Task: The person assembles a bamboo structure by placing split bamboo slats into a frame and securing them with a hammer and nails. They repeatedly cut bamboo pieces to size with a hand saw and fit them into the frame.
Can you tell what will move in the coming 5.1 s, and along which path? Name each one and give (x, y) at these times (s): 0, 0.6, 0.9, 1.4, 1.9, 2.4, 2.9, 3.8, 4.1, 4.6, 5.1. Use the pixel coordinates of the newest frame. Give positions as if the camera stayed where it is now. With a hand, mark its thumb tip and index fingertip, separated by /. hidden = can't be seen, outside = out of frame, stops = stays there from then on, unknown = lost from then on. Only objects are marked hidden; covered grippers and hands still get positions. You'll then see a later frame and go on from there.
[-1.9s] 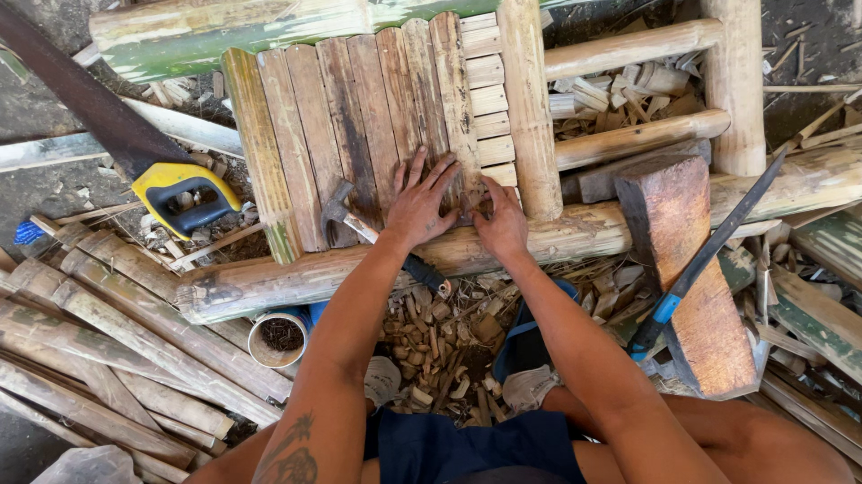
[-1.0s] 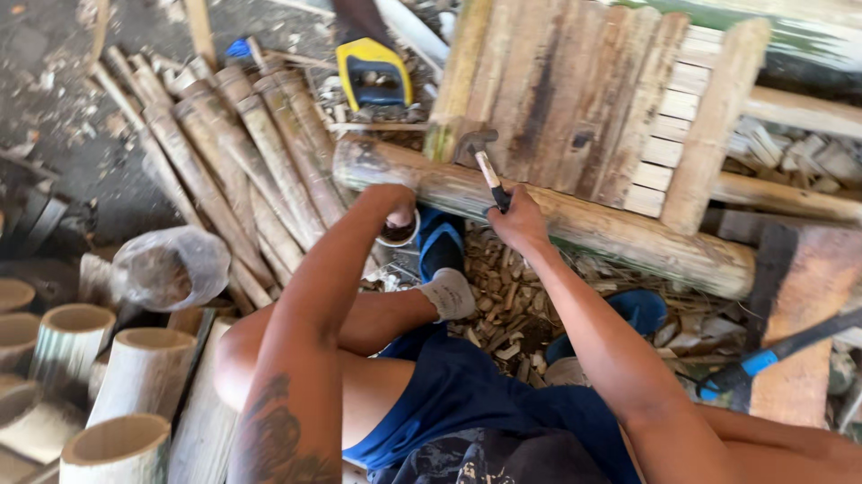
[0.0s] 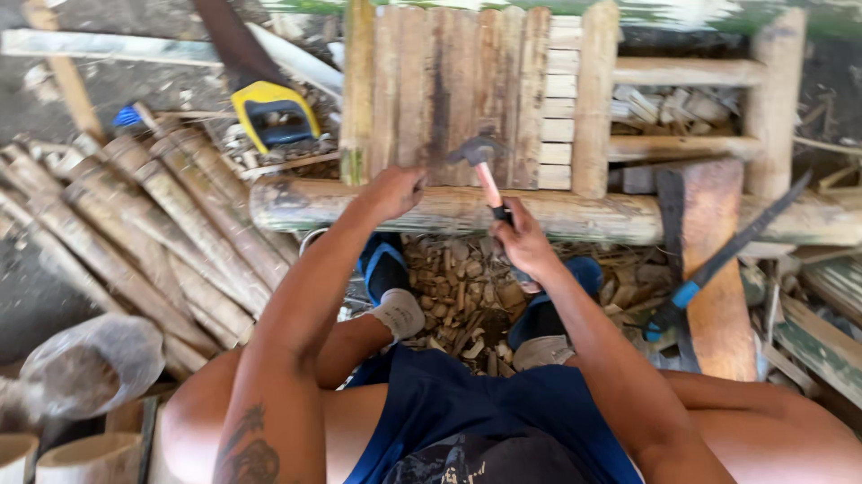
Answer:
claw hammer with orange and black handle: (492, 192) (599, 201) (573, 200) (591, 176) (583, 184) (599, 170) (584, 176) (565, 192) (476, 198) (369, 215) (409, 206)
left hand: (420, 195)/(419, 186) (540, 192)/(544, 179) (536, 192)/(538, 180) (537, 192)/(541, 173) (533, 188)/(546, 158) (521, 183)/(545, 155) (520, 175)/(544, 148) (516, 182)/(540, 152) (413, 208)/(413, 205) (339, 244)/(339, 249) (344, 236)/(344, 236)
right hand: (494, 222)/(492, 206) (601, 235)/(613, 203) (583, 240)/(586, 200) (587, 226)/(599, 181) (590, 224)/(596, 177) (591, 220)/(602, 175) (595, 215)/(596, 168) (581, 231)/(576, 192) (491, 228)/(484, 187) (389, 243)/(375, 204) (423, 230)/(415, 194)

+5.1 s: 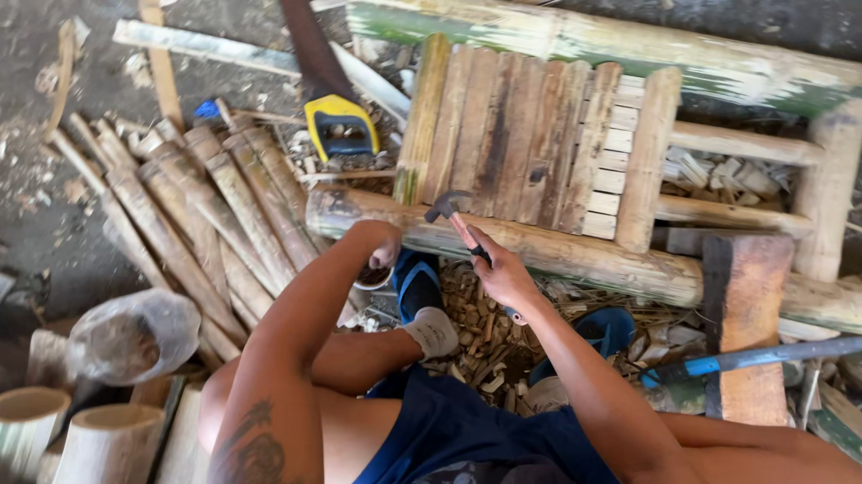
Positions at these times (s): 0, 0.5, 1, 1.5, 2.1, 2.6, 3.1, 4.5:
claw hammer with orange and black handle: (465, 234) (654, 148) (653, 126) (662, 107) (648, 97) (668, 104) (653, 101) (582, 161)
left hand: (391, 252)/(391, 251) (551, 121)/(557, 114) (621, 73)/(623, 67) (610, 76)/(622, 71) (618, 80)/(625, 73) (611, 143)/(627, 130) (612, 145)/(625, 133) (518, 188)/(529, 183)
right hand: (476, 258)/(473, 223) (642, 171)/(662, 141) (645, 159)/(661, 128) (636, 139)/(672, 105) (635, 135)/(666, 100) (647, 138)/(680, 109) (638, 138)/(664, 103) (577, 178)/(597, 153)

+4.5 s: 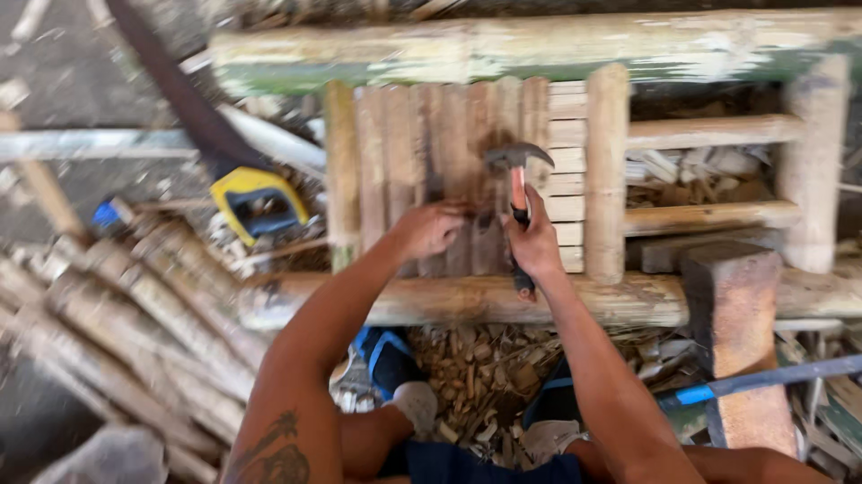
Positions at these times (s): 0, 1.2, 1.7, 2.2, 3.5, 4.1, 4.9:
claw hammer with orange and black handle: (519, 195) (461, 229) stops
narrow brown bamboo slat: hidden (99, 375) (80, 319) (329, 248) (587, 195) (589, 199) (647, 236)
left hand: (456, 233)/(468, 224) (200, 390)/(158, 398) (180, 365)/(129, 372) (371, 245)/(383, 202) (553, 275)/(593, 260) (558, 271)/(594, 256) (668, 290)/(679, 257)
right hand: (515, 215)/(532, 183) (268, 381)/(255, 365) (269, 369)/(255, 351) (474, 282)/(475, 246) (581, 289)/(591, 280) (612, 246)/(614, 237) (853, 337)/(857, 340)

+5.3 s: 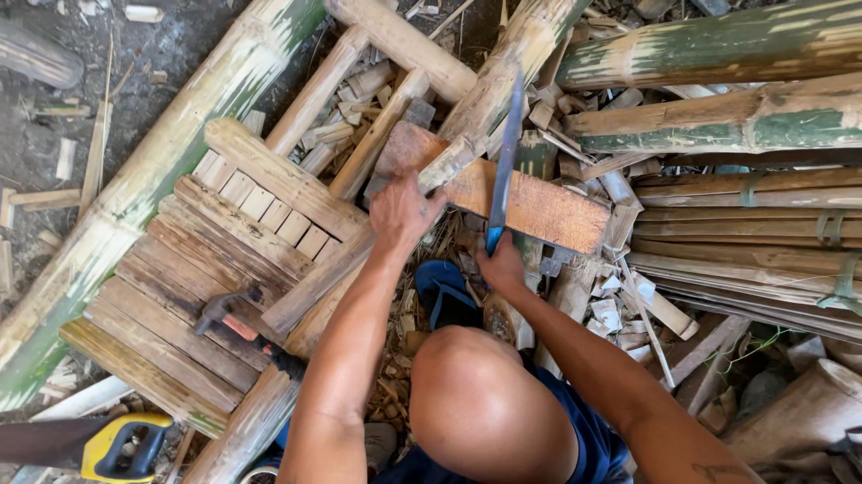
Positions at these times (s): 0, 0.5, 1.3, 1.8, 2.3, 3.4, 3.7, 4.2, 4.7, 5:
machete with blue and black handle: (506, 161) (417, 128) (425, 132) (442, 100) (463, 72) (437, 115) (490, 127) stops
narrow brown bamboo slat: (370, 237) (351, 240) (407, 184) (429, 196) (450, 130) (351, 216) (298, 213) (286, 194) (282, 189) (282, 187)
left hand: (444, 194)/(413, 182) (436, 176)/(402, 168) (390, 249)/(378, 216) (422, 226)/(419, 214) (419, 223)/(410, 198) (349, 240)/(339, 228) (286, 233)/(267, 223) (308, 255)/(271, 221) (301, 258)/(274, 228) (267, 311)/(263, 302)
right hand: (480, 246)/(500, 233) (468, 207)/(472, 182) (459, 195)/(464, 185) (471, 168)/(485, 159) (485, 160)/(499, 152) (475, 186)/(485, 159) (374, 215)/(369, 201) (321, 259)/(312, 226) (321, 255)/(309, 225) (302, 297)/(296, 276)

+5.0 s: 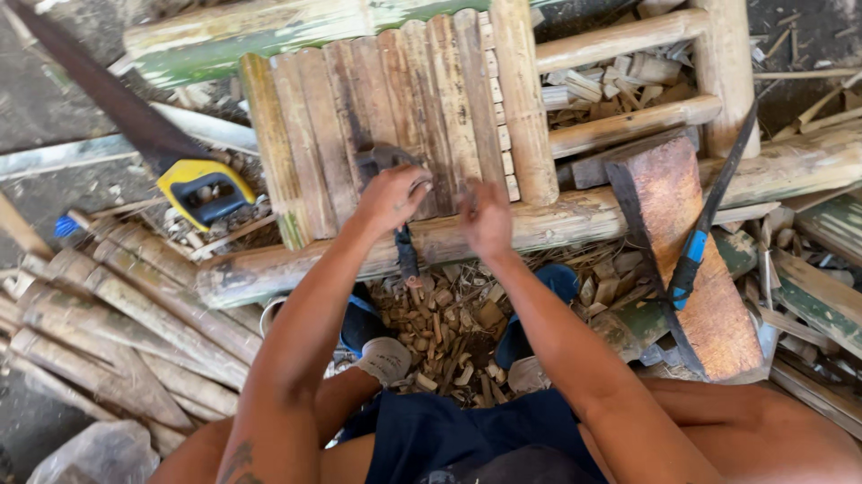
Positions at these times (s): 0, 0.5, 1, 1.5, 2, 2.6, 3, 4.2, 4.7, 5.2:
claw hammer with orange and black handle: (399, 222) (318, 214) (259, 274) (335, 257) (571, 215) (546, 209) (538, 205) (557, 200) (543, 221) (558, 230)
left hand: (426, 190)/(425, 180) (274, 314)/(278, 314) (284, 300)/(287, 298) (282, 289)/(292, 285) (483, 206)/(491, 194) (504, 208)/(505, 201) (503, 208)/(500, 203) (481, 199)/(503, 156) (477, 201)/(503, 154) (470, 200)/(507, 155)
right hand: (460, 204)/(467, 183) (336, 254)/(341, 226) (294, 301)/(305, 286) (355, 285)/(363, 267) (566, 244)/(585, 208) (564, 253)/(560, 203) (557, 251)/(550, 200) (560, 248)/(559, 202) (552, 265)/(550, 224) (558, 264)/(559, 229)

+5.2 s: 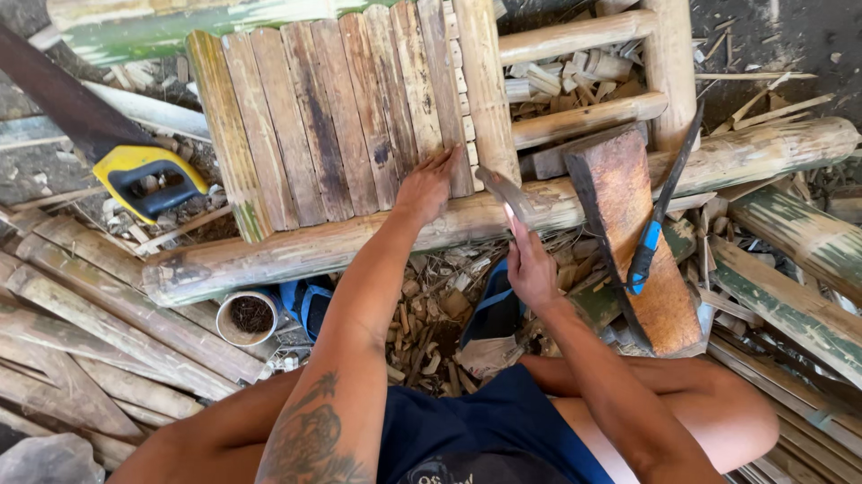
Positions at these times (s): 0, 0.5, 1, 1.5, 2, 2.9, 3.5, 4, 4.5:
claw hammer with orange and black handle: (509, 212) (389, 211) (243, 292) (276, 264) (353, 205) (452, 69) (453, 28) (457, 28) (464, 37)
left hand: (425, 187)/(458, 142) (320, 235)/(319, 231) (259, 292)/(260, 292) (259, 291)/(259, 290) (284, 226)/(292, 223) (425, 19)/(424, 16) (425, 21)/(422, 21) (426, 25)/(423, 14) (440, 66)/outside
right hand: (510, 246)/(510, 212) (410, 243)/(399, 205) (275, 306)/(252, 276) (304, 291)/(291, 257) (370, 240)/(369, 205) (452, 124)/(463, 71) (457, 83)/(462, 29) (467, 73)/(466, 31) (483, 52)/(491, 58)

